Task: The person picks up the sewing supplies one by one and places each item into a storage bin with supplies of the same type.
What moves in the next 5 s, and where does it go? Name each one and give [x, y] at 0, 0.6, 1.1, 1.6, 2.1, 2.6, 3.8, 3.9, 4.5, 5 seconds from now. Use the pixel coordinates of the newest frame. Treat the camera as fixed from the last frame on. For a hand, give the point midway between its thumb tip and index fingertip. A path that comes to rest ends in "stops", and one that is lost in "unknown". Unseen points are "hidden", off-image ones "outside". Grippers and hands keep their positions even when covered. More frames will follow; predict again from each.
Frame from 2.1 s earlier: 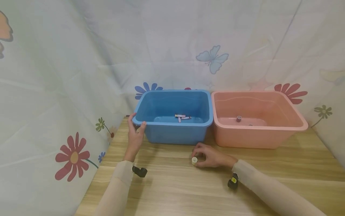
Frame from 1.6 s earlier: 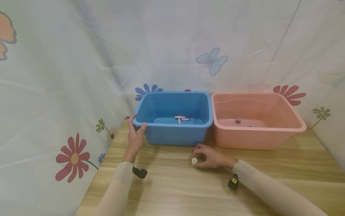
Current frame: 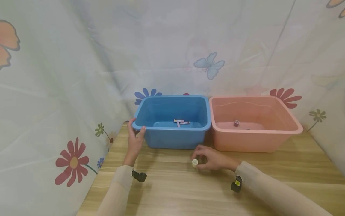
small pale yellow thread spool: [195, 163] [196, 162] [198, 161] [199, 161] [199, 161] [199, 159] [200, 150] [200, 149] [202, 144] [204, 140]
right hand: [190, 162] [192, 162] [193, 162] [194, 161] [194, 160] [194, 159] [196, 151] [196, 150] [198, 145] [199, 141]

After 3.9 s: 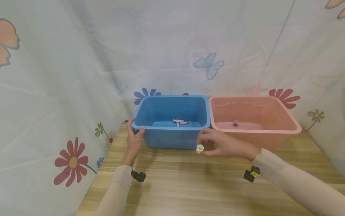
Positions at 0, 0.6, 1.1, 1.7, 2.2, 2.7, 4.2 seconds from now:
small pale yellow thread spool: [199, 149] [201, 144] [203, 140] [207, 133] [210, 126] [214, 122] hidden
right hand: [195, 150] [197, 145] [198, 141] [202, 134] [204, 127] [210, 121] unknown

